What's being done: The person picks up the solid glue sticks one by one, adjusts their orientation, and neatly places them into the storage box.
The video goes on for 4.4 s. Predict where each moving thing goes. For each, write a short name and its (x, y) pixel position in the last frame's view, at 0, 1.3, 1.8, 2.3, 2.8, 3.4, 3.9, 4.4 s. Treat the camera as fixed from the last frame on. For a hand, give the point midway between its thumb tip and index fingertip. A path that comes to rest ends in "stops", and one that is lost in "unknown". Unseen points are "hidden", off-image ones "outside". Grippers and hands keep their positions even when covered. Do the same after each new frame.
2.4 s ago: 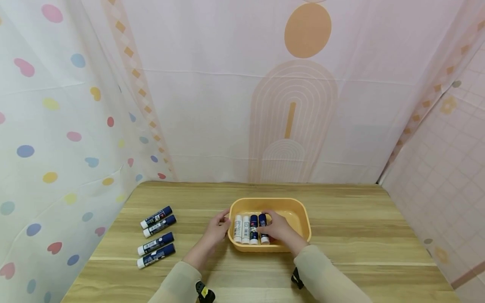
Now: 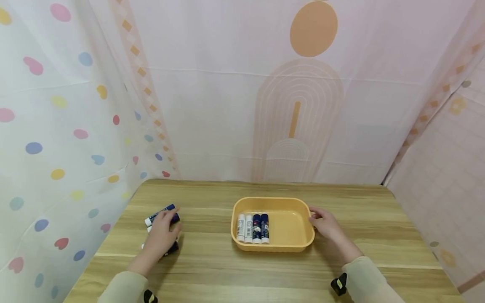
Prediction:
navy glue stick with white base: (160, 215) (161, 215) (157, 210) (168, 206) (192, 208) (225, 214) (258, 219) (272, 226)
left hand: (171, 213) (151, 210) (149, 208) (159, 195) (182, 198) (215, 204) (247, 208) (263, 216)

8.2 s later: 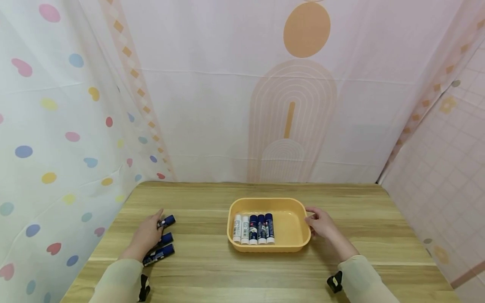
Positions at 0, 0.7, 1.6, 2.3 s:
navy glue stick with white base: (160, 226) (160, 218) (188, 213) (236, 207)
left hand: (153, 217) (157, 209) (177, 202) (223, 197)

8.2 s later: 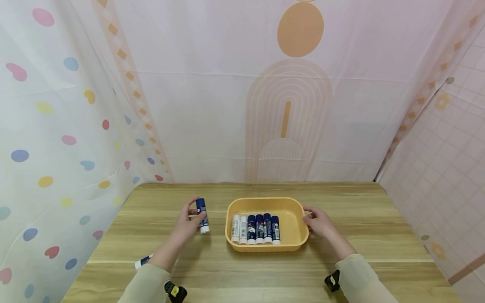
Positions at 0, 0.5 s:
navy glue stick with white base: (202, 215) (241, 213)
left hand: (191, 203) (231, 201)

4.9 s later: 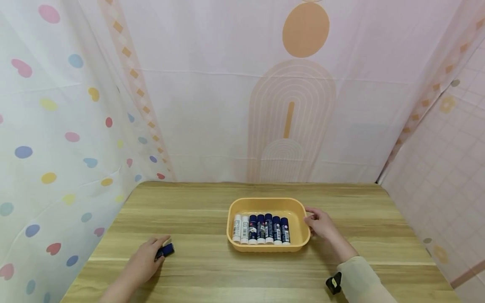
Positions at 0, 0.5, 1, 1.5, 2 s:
navy glue stick with white base: (158, 254) (162, 247) (178, 242) (200, 225) (238, 215)
left hand: (158, 246) (163, 234) (175, 227) (192, 211) (230, 201)

